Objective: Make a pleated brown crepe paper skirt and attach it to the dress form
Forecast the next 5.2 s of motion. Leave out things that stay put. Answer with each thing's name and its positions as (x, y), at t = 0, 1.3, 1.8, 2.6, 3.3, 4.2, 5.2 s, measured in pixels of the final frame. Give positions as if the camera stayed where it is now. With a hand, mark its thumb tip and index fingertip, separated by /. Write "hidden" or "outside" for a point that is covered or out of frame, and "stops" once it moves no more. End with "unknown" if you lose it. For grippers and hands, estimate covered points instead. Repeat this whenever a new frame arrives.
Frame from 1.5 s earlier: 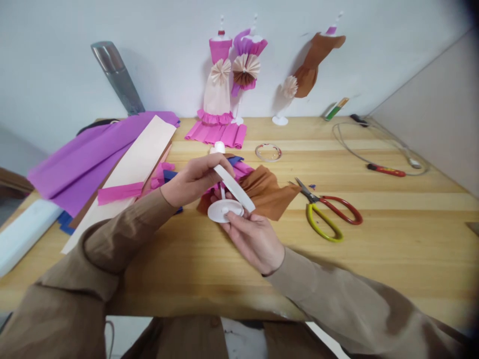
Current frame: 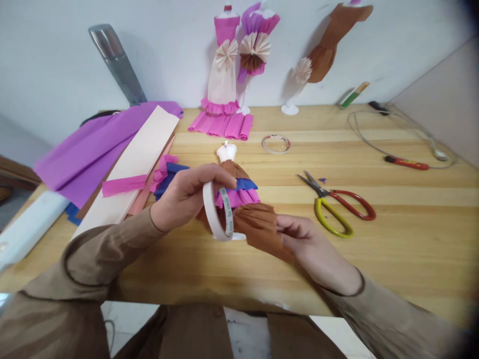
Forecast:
white tape roll: (219, 210) (212, 184) (272, 187) (295, 192) (287, 192) (289, 188) (293, 187)
pleated brown crepe paper strip: (259, 225) (257, 218) (279, 223) (279, 223) (279, 223) (286, 214) (285, 217)
left hand: (226, 186)/(237, 191) (215, 161)/(216, 161) (254, 167)/(277, 153) (293, 181)/(310, 172) (282, 197)/(277, 204) (285, 196)/(279, 204) (285, 198)/(282, 205)
right hand: (265, 232)/(248, 226) (281, 209)/(272, 188) (290, 232)/(303, 210) (302, 207)/(302, 202) (306, 205)/(314, 183) (305, 203)/(298, 201) (297, 208)/(293, 213)

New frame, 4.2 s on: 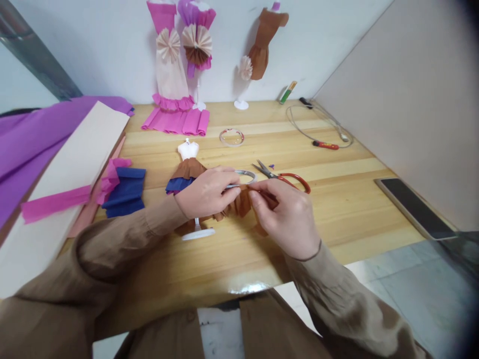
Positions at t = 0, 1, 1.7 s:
right hand: (254, 192)/(249, 191) (248, 197)/(246, 202) (248, 198)/(246, 204)

